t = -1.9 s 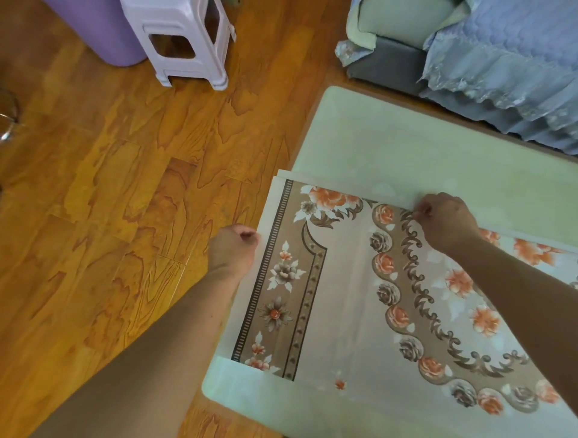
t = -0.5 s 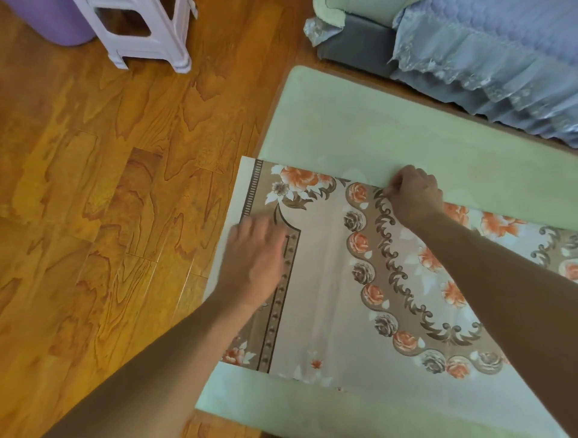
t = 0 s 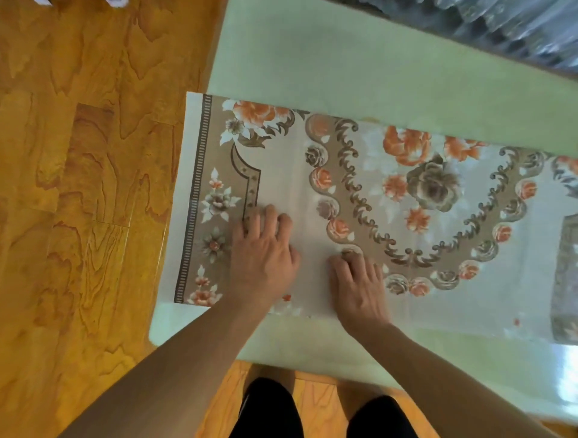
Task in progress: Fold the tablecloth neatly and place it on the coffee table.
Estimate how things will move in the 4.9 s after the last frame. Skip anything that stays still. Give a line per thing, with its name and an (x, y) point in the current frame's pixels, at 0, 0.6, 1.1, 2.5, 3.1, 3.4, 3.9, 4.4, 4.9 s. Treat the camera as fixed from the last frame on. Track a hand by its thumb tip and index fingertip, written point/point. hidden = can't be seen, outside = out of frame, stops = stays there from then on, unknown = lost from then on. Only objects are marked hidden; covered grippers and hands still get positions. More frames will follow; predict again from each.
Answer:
floral beige tablecloth: (384, 221) (375, 219) (381, 222) (372, 226) stops
left hand: (285, 247)/(277, 222) (215, 274)/(202, 240) (239, 329)/(226, 292) (177, 288)/(170, 268) (184, 269)/(157, 246) (194, 273)/(193, 278) (198, 268)/(193, 278) (209, 295)/(200, 314) (203, 140)/(192, 129)

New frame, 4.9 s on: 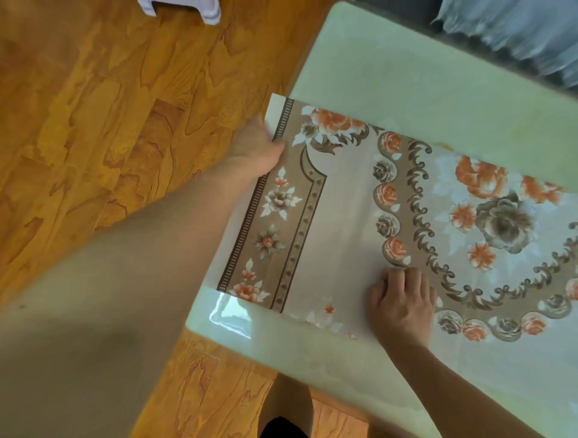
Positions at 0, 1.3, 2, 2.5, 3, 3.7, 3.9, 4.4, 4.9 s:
floral beige tablecloth: (443, 251) (449, 251) (441, 253) (440, 252) (442, 250) (454, 255) (458, 259) (519, 276) (505, 266)
left hand: (282, 137)/(271, 127) (250, 267)/(241, 259) (222, 278)/(221, 286) (219, 281)/(214, 282) (219, 276)/(214, 284) (392, 376)/(403, 340) (411, 388)/(410, 343) (442, 394)/(421, 354) (463, 361)/(410, 329)
right hand: (391, 284)/(392, 286) (390, 280)/(393, 282) (269, 337)/(266, 292) (277, 341)/(273, 298) (255, 336)/(257, 292) (399, 389)/(407, 347) (487, 417)/(495, 377) outside outside

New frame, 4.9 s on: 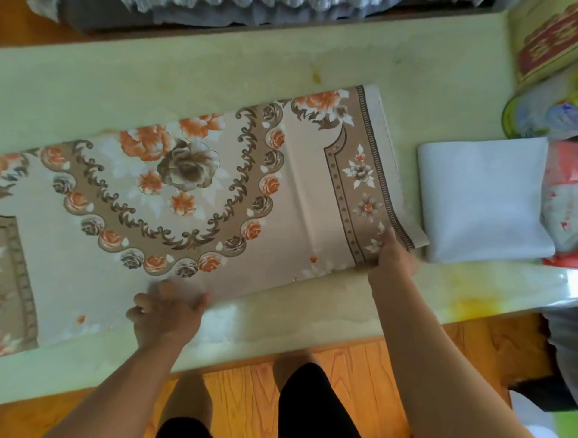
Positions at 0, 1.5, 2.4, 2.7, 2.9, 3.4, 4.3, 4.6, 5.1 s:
floral beige tablecloth: (185, 203) (58, 250) (53, 250) (48, 251) (60, 247) (66, 248) (60, 246) (138, 243) (157, 239)
left hand: (208, 291)/(160, 292) outside outside outside (101, 282)/(97, 250) (121, 283)/(111, 249) (111, 282)/(107, 249) (159, 338)/(144, 289) (193, 338)/(182, 289)
right hand: (386, 226)/(384, 243) (0, 341)/(2, 319) (155, 248)/(168, 209) (156, 247)/(170, 208) (154, 246)/(163, 208) (135, 136)/(155, 102) (166, 253)/(170, 260) (233, 256)/(230, 261) (258, 294)/(262, 295)

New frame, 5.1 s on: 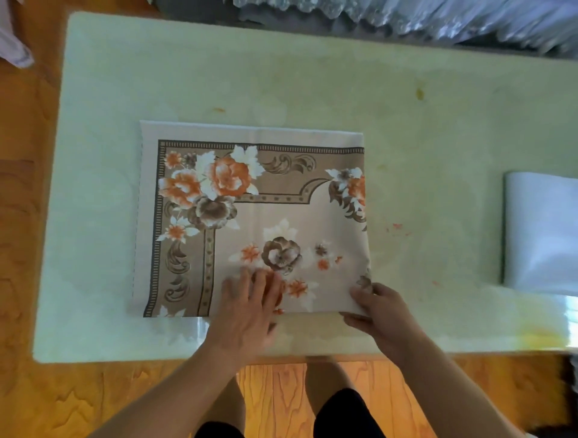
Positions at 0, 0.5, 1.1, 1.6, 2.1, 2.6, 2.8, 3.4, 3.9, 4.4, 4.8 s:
floral beige tablecloth: (253, 221) (253, 218) (257, 201) (251, 178) (252, 171) (252, 169) (251, 169) (253, 168) stops
left hand: (276, 325)/(268, 274) (260, 299)/(265, 270) (155, 242)/(183, 225) (136, 196)/(138, 206) (137, 166)/(138, 184) (132, 173)/(132, 179) (136, 173)/(136, 178) (143, 174)/(128, 173) (260, 182)/(253, 148) (255, 185)/(252, 150) (189, 144)/(173, 115)
right hand: (353, 291)/(352, 292) (377, 263)/(353, 226) (378, 227)/(356, 220) (355, 191)/(353, 204) (361, 180)/(365, 189) (359, 174)/(365, 185) (359, 162)/(361, 170) (360, 162)/(357, 170) (364, 165)/(370, 166) (271, 151)/(283, 123) (273, 149)/(284, 122)

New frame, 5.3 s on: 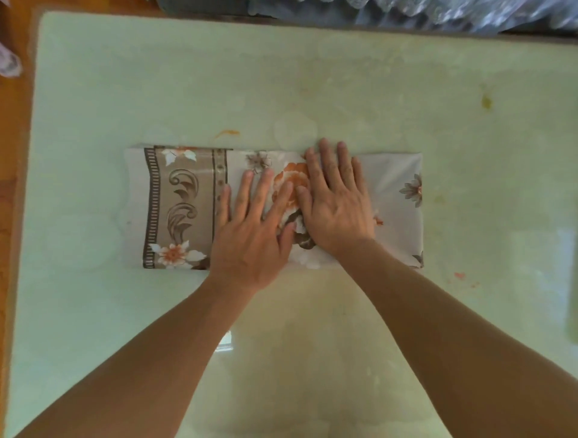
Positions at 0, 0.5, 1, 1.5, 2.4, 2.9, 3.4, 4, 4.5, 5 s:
floral beige tablecloth: (275, 210) (275, 212) (279, 210) (294, 211) (352, 262) (324, 322) (327, 334) (311, 256) (309, 249) (306, 250)
left hand: (290, 222)/(283, 181) (292, 222)/(285, 181) (341, 207)/(335, 168) (210, 189)/(189, 152) (339, 318)/(367, 277) (277, 361)/(303, 333) (289, 369)/(296, 338) (255, 280)/(261, 295) (252, 271)/(255, 278) (247, 232)/(234, 198)
right hand: (305, 182)/(317, 148) (383, 191)/(402, 154) (385, 191)/(401, 155) (384, 191)/(399, 155) (455, 351)/(440, 328) (379, 360)/(356, 330) (406, 372)/(370, 325) (367, 272)/(373, 292) (361, 230)/(363, 243) (359, 230)/(366, 231)

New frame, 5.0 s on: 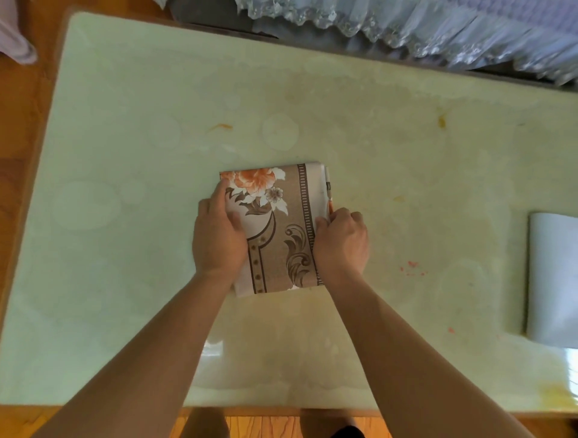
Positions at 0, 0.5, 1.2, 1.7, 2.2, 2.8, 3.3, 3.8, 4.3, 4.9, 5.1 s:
left hand: (231, 209)/(222, 179) (228, 205)/(232, 200) (237, 169)/(230, 170) (248, 175)/(249, 171) (258, 189)/(261, 171) (283, 222)/(271, 187) (281, 221)/(271, 184) (272, 271)/(264, 237) (282, 271)/(262, 235) (276, 270)/(267, 236) (258, 263)/(232, 247)
right hand: (326, 216)/(333, 218) (331, 223)/(330, 232) (334, 223)/(337, 227) (333, 220)/(339, 226) (329, 215)/(335, 225) (287, 198)/(291, 172) (296, 239)/(304, 210) (295, 239)/(304, 207) (249, 250)/(253, 217) (296, 258)/(310, 223) (296, 258)/(310, 223)

